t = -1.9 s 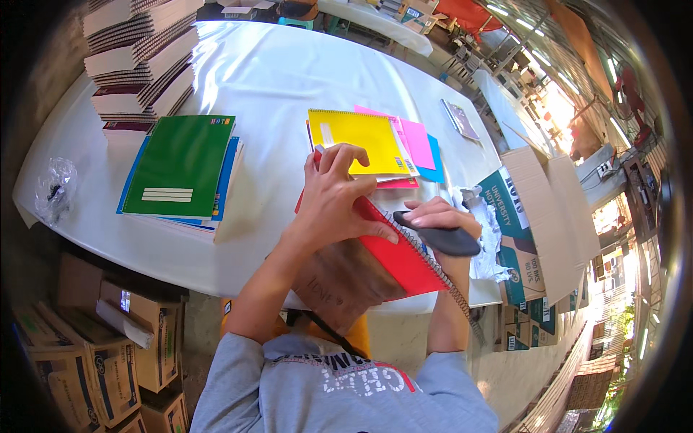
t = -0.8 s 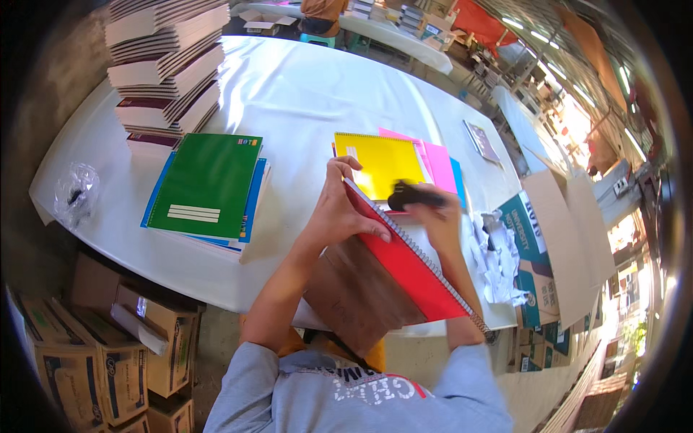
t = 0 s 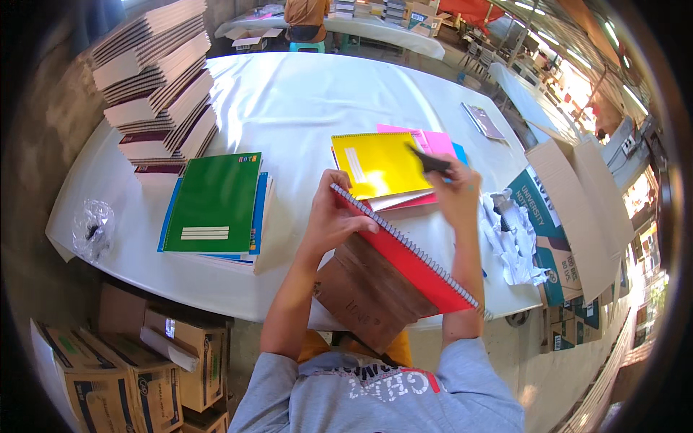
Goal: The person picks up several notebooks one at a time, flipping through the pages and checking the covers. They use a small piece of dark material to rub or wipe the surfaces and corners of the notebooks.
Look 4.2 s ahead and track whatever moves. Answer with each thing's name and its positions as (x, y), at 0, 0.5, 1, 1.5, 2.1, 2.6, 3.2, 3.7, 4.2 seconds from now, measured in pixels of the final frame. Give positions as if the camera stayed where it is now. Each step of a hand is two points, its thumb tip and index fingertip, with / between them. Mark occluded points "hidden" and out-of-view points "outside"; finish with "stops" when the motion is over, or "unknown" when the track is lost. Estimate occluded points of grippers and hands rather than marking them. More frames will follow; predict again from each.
red spiral notebook: (403, 258) (400, 239) (328, 244) (333, 260) (327, 263) (329, 268) (336, 257) (392, 74) (385, 159)
black rubber pad: (431, 162) (479, 242) stops
left hand: (380, 227)/(342, 186) (347, 170)/(326, 168) (212, 147)/(250, 151) (242, 186)/(266, 182) (214, 210)/(237, 204) (211, 221)/(234, 200) (144, 198)/(156, 185) (180, 225)/(155, 210) (182, 223)/(158, 215)
right hand: (425, 173)/(424, 157) (440, 247)/(448, 229) (401, 198)/(366, 199) (371, 226)/(371, 192) (394, 239)/(401, 207) (398, 251)/(408, 217) (383, 268)/(378, 224) (432, 99)/(415, 81) (326, 171)/(328, 166)

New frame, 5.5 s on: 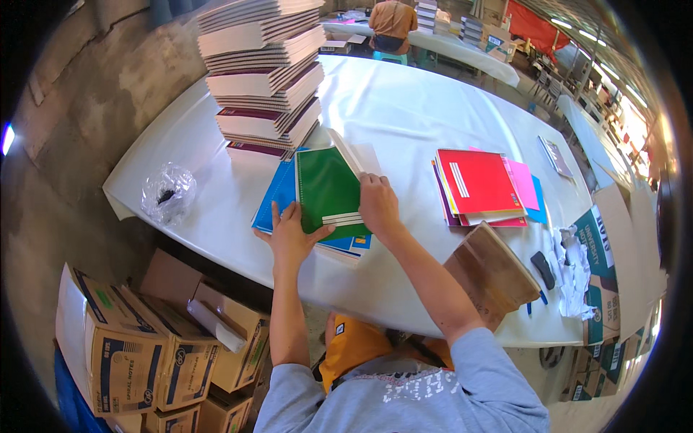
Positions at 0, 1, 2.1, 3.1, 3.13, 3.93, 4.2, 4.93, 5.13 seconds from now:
green spiral notebook: (329, 193) (339, 183) (497, 215) (537, 220) (543, 211) (499, 242) (487, 242) (496, 234) (493, 233)
left hand: (337, 232)/(297, 206) (331, 231)/(295, 206) (419, 237)/(412, 217) (457, 239)/(455, 222) (462, 231)/(460, 215) (442, 237)/(440, 228) (437, 238)/(435, 222) (555, 284)/(550, 266) (553, 281)/(551, 264)
right hand: (366, 194)/(364, 182) (371, 198)/(378, 184) (546, 281)/(566, 252) (552, 289)/(564, 279) (556, 283)/(568, 273) (529, 297)/(536, 285) (574, 258)/(574, 251) (592, 242)/(595, 219) (585, 268)/(591, 242)

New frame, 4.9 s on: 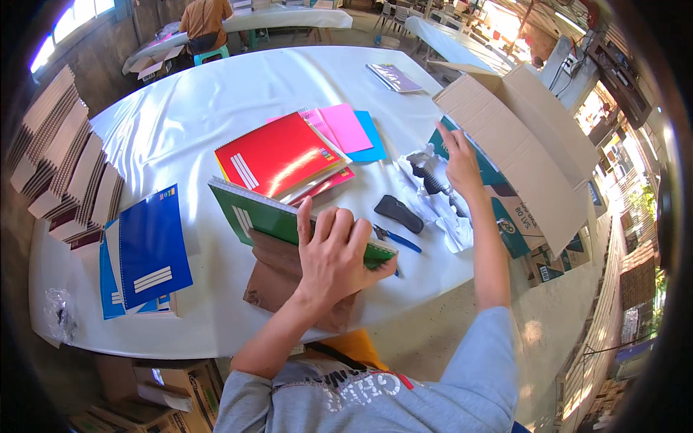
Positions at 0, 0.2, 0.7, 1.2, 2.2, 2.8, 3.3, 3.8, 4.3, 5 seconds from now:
green spiral notebook: (284, 220) (281, 220) (285, 219) (285, 217) (266, 220) (266, 227) (259, 228) (260, 225) (264, 222) (306, 232)
black rubber pad: (398, 213) (398, 213) (398, 213) (398, 213) (398, 213) (398, 213) (398, 213) (429, 234) (430, 241) (392, 226)
metal spiral coil: hidden (431, 182) (421, 241) (402, 246) (402, 255) (395, 261) (411, 292) (405, 272) (412, 281) (388, 248)
left hand: (385, 249)/(359, 236) (379, 247)/(359, 232) (387, 252)/(366, 235) (390, 255)/(363, 226) (365, 260)/(341, 235) (375, 259)/(340, 245) (364, 275)/(336, 253) (370, 272)/(338, 248) (364, 267)/(335, 225) (314, 235)/(277, 200)
right hand: (448, 154)/(439, 126) (431, 206)/(418, 174) (402, 248)/(401, 235) (408, 251)/(395, 236) (399, 269)/(388, 241) (399, 266)/(384, 246) (410, 215)/(403, 204) (404, 242)/(394, 228) (391, 240)/(382, 234) (366, 227)/(356, 214)

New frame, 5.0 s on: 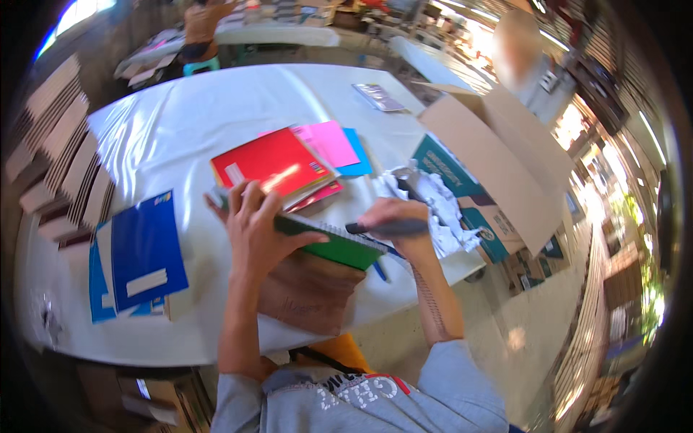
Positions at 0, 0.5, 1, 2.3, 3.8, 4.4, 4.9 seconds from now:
green spiral notebook: (309, 236) (323, 237) (327, 237) (318, 226) (225, 272) (252, 253) (231, 282)
black rubber pad: (392, 228) (367, 220) (314, 209) (275, 195) (371, 217) stops
metal spiral coil: (388, 249) (356, 237) (350, 234) (310, 217) (180, 307) (185, 296) (172, 311)
left hand: (319, 237)/(287, 202) (315, 234)/(280, 200) (302, 221)/(260, 194) (281, 218)/(226, 189) (93, 212)/(113, 206) (139, 253)/(155, 246) (134, 255)/(137, 238)
right hand: (367, 231)/(359, 217) (347, 210)/(339, 199) (323, 200)/(305, 187) (287, 198)/(276, 193) (233, 231)/(223, 204) (275, 223)/(277, 187) (279, 293)/(266, 282)

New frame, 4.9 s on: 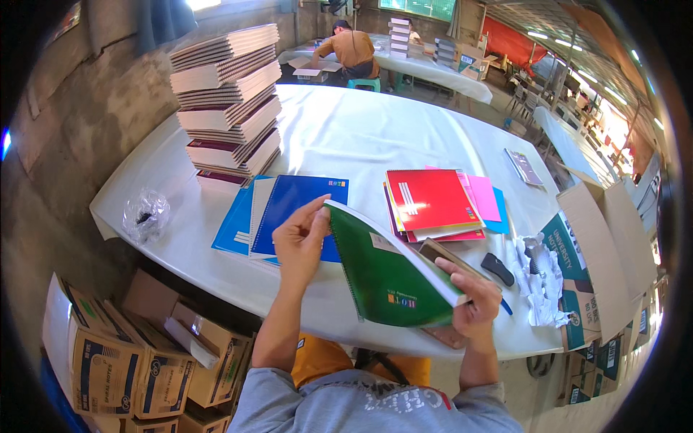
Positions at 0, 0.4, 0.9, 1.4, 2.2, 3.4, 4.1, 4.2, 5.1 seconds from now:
green spiral notebook: (390, 271) (395, 282) (471, 169) (440, 184) stops
dark blue notebook: (295, 206) (295, 206) (295, 206) (295, 206) (333, 207) (448, 298) (478, 247) (492, 222) (470, 254)
brown wooden stand: (449, 276) (449, 276) (449, 276) (449, 276) (449, 276) (449, 276) (449, 276) (449, 276) (444, 294)
metal spiral coil: (344, 268) (334, 286) (397, 160) hidden hidden hidden hidden hidden hidden
left hand: (322, 212)/(328, 200) (314, 227)/(316, 226) (283, 220)/(279, 203) (270, 229)/(238, 223) (296, 240)/(264, 220) (403, 291)/(399, 282) (396, 267)/(394, 250) (404, 244)/(404, 227) (398, 265)/(399, 253)
right hand: (447, 285)/(451, 270) (452, 284)/(459, 258) (521, 166)/(534, 144) (414, 221)/(410, 206) (361, 214)/(361, 204) (460, 331)/(483, 314) (503, 301)/(514, 292) (517, 278)/(526, 273) (487, 297)/(499, 285)

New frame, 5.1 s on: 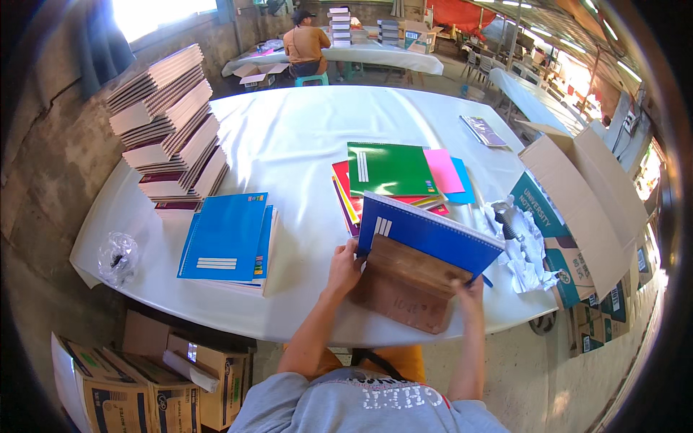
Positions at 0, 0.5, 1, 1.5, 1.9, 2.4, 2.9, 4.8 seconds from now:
dark blue notebook: (428, 235) (389, 253) (374, 236) (377, 241) (384, 247) (392, 246) (399, 247) (398, 257)
brown wooden stand: (407, 281) (377, 297) (372, 292) stops
metal spiral coil: hidden hidden hidden hidden (503, 216) (488, 258) (492, 263) (468, 267)
left hand: (360, 258)/(358, 246) (325, 276)/(323, 265) (451, 263)/(437, 227) (464, 271)/(436, 252) (460, 272)/(445, 258) (463, 272)/(451, 261) (465, 275)/(468, 245) (443, 274)/(422, 253)
right hand: (459, 275)/(471, 260) (424, 296)/(434, 272) (494, 230)/(503, 218) (515, 217)/(515, 214) (500, 224)/(497, 198) (484, 265)/(482, 247) (477, 271)/(478, 254) (470, 277)/(470, 262)

